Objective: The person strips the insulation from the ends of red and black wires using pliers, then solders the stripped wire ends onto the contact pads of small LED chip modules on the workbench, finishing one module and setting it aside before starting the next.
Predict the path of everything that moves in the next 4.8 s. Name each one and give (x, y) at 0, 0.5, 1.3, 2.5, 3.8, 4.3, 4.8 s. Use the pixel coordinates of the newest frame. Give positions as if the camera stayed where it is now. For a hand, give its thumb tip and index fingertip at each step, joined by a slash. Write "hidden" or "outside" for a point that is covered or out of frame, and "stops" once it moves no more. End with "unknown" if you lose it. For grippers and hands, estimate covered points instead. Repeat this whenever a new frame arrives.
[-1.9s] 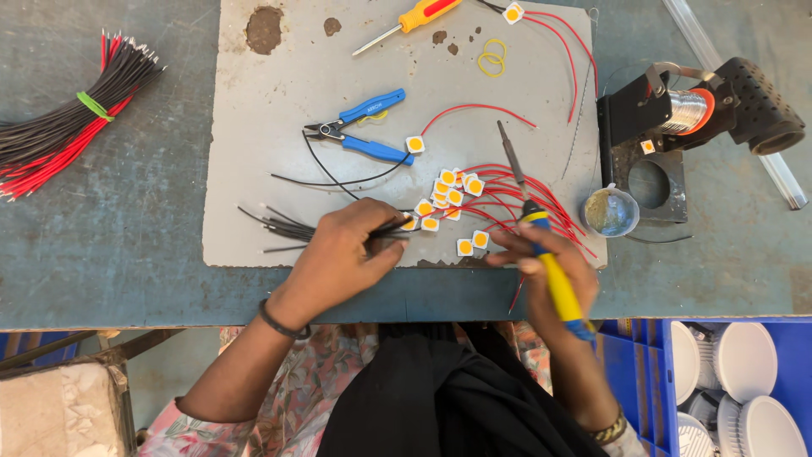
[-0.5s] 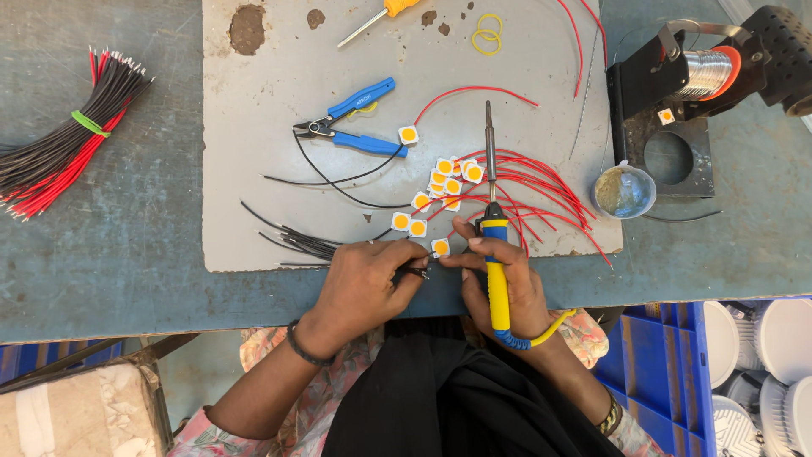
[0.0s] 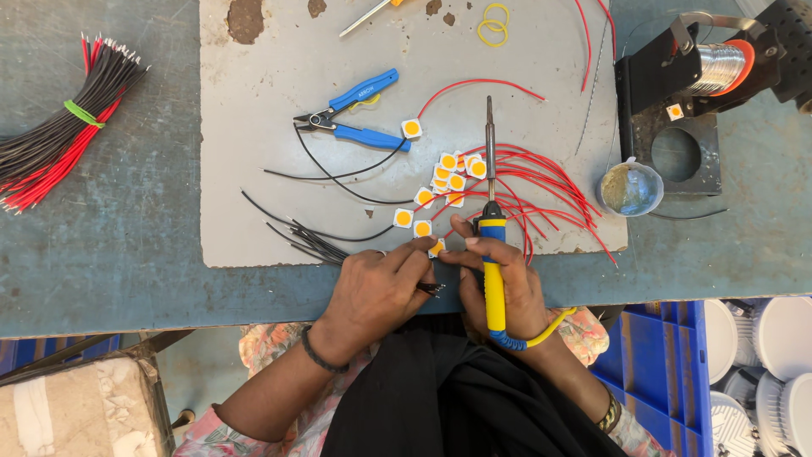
yellow and blue soldering iron: (492, 246) (484, 243) (472, 225) (642, 240) (578, 285) (569, 284) (571, 286)
small bunch of black wires: (335, 254) (327, 255) (319, 250) (329, 210) (328, 226) stops
LED chip module with wire leads: (436, 248) (430, 248) (430, 247) (436, 223) (438, 239) stops
left hand: (430, 281)/(417, 271) (415, 279)/(407, 271) (413, 275)/(410, 262) (421, 240)/(423, 217) (423, 265)/(427, 237) (420, 257)/(426, 237) (420, 259)/(426, 235)
right hand: (464, 272)/(476, 245) (457, 271)/(465, 245) (436, 254)/(450, 223) (616, 261)/(651, 199) (557, 275)/(565, 263) (545, 274)/(551, 264) (545, 276)/(552, 265)

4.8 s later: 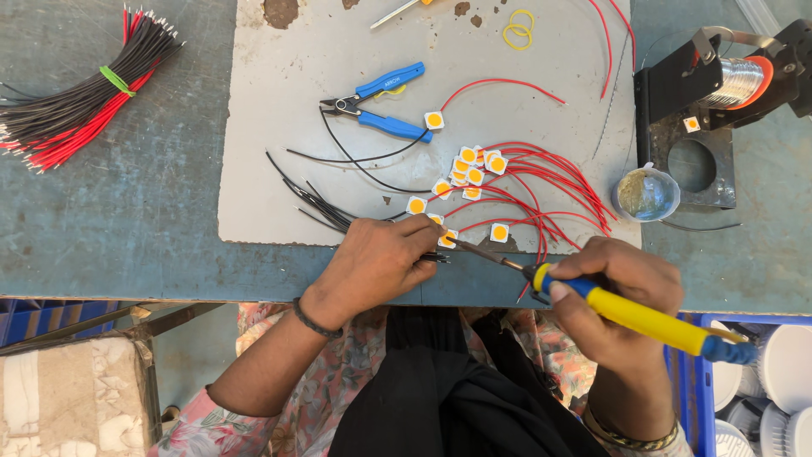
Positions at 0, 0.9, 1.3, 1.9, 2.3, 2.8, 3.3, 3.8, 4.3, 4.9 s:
yellow and blue soldering iron: (581, 291) (567, 294) (583, 291) (569, 243) (500, 243) (494, 235) (496, 239) (614, 269) (586, 290) (565, 301)
LED chip module with wire leads: (448, 239) (448, 239) (448, 239) (434, 205) stops
LED chip module with wire leads: (499, 232) (499, 232) (499, 232) (499, 232) (460, 236) (449, 233) stops
left hand: (427, 258)/(435, 235) (429, 261)/(434, 240) (429, 261)/(430, 244) (417, 233)/(419, 213) (421, 233)/(425, 216) (428, 258)/(424, 246) (428, 262)/(423, 251) (434, 261)/(433, 247) stops
right hand: (555, 280)/(563, 269) (544, 286)/(549, 276) (566, 283)/(574, 271) (544, 266)/(547, 247) (475, 262)/(484, 249) (469, 258)/(479, 240) (470, 262)/(482, 244) (616, 281)/(614, 247) (571, 283)/(569, 266) (546, 302)/(543, 282)

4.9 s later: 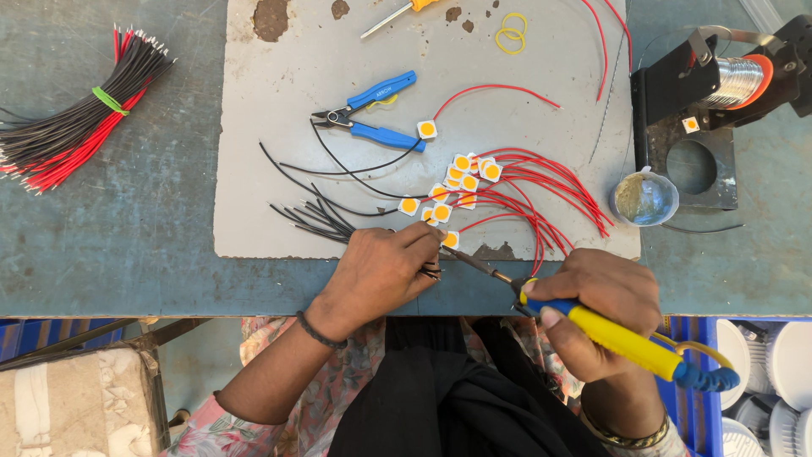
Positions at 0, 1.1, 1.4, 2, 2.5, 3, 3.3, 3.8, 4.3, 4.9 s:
yellow and blue soldering iron: (565, 307) (568, 308) (583, 302) (578, 209) (484, 190) (573, 182) (528, 184) (531, 187) (547, 182) (531, 181)
small bunch of black wires: (343, 231) (343, 232) (344, 231) (313, 233) (311, 235) (262, 228) (337, 241) (354, 245) (365, 243) (365, 243)
LED chip module with wire leads: (450, 240) (450, 240) (450, 240) (418, 190) (377, 148) (355, 146) stops
left hand: (433, 267)/(432, 250) (434, 268)/(437, 244) (436, 271)/(436, 245) (403, 216)/(399, 211) (389, 197)/(390, 186) (367, 184)/(365, 179) (432, 238)/(428, 228) (432, 276)/(441, 262) (440, 280)/(443, 273) (449, 276)/(456, 261)
right hand: (545, 308)/(542, 288) (548, 307)/(544, 286) (563, 299)/(564, 276) (548, 239)/(558, 209) (456, 229)/(468, 191) (523, 209)/(557, 182) (497, 213)/(515, 181) (505, 208)/(517, 177) (518, 203)/(532, 175) (504, 203)/(511, 174)

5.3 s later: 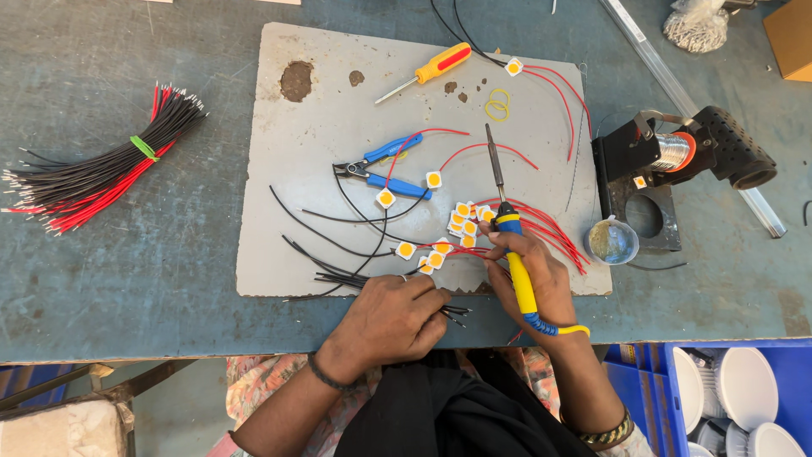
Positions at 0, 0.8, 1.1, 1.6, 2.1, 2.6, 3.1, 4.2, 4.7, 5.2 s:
yellow and blue soldering iron: (511, 240) (533, 190) (540, 146) (489, 247) (527, 243) (523, 220) (498, 257) (611, 292) (563, 321) (555, 330)
small bunch of black wires: (358, 282) (363, 287) (347, 290) (333, 287) (331, 284) (337, 282) (333, 284) (331, 274) stops
LED chip module with wire leads: (426, 265) (429, 229) (431, 195) stops
bunch of LED modules with red and black wires: (435, 256) (436, 219) (430, 183) stops
LED chip module with red wire: hidden hidden hidden hidden (457, 269) (457, 269) (434, 290) (437, 286) stops
left hand: (440, 314)/(445, 301) (439, 317)/(446, 294) (429, 288)/(429, 274) (419, 293)/(415, 282) (409, 287)/(410, 278) (419, 303)/(415, 293) (418, 314)/(412, 307) (418, 305)/(426, 282) (417, 309)/(426, 285) (416, 313)/(427, 283)
right hand: (488, 264)/(499, 238) (495, 213)/(518, 187) (504, 173)/(525, 137) (471, 266)/(476, 236) (497, 264)/(513, 234) (497, 233)/(513, 212) (474, 275)/(484, 250) (610, 303)/(605, 267) (550, 316)/(545, 303) (540, 328)/(532, 314)

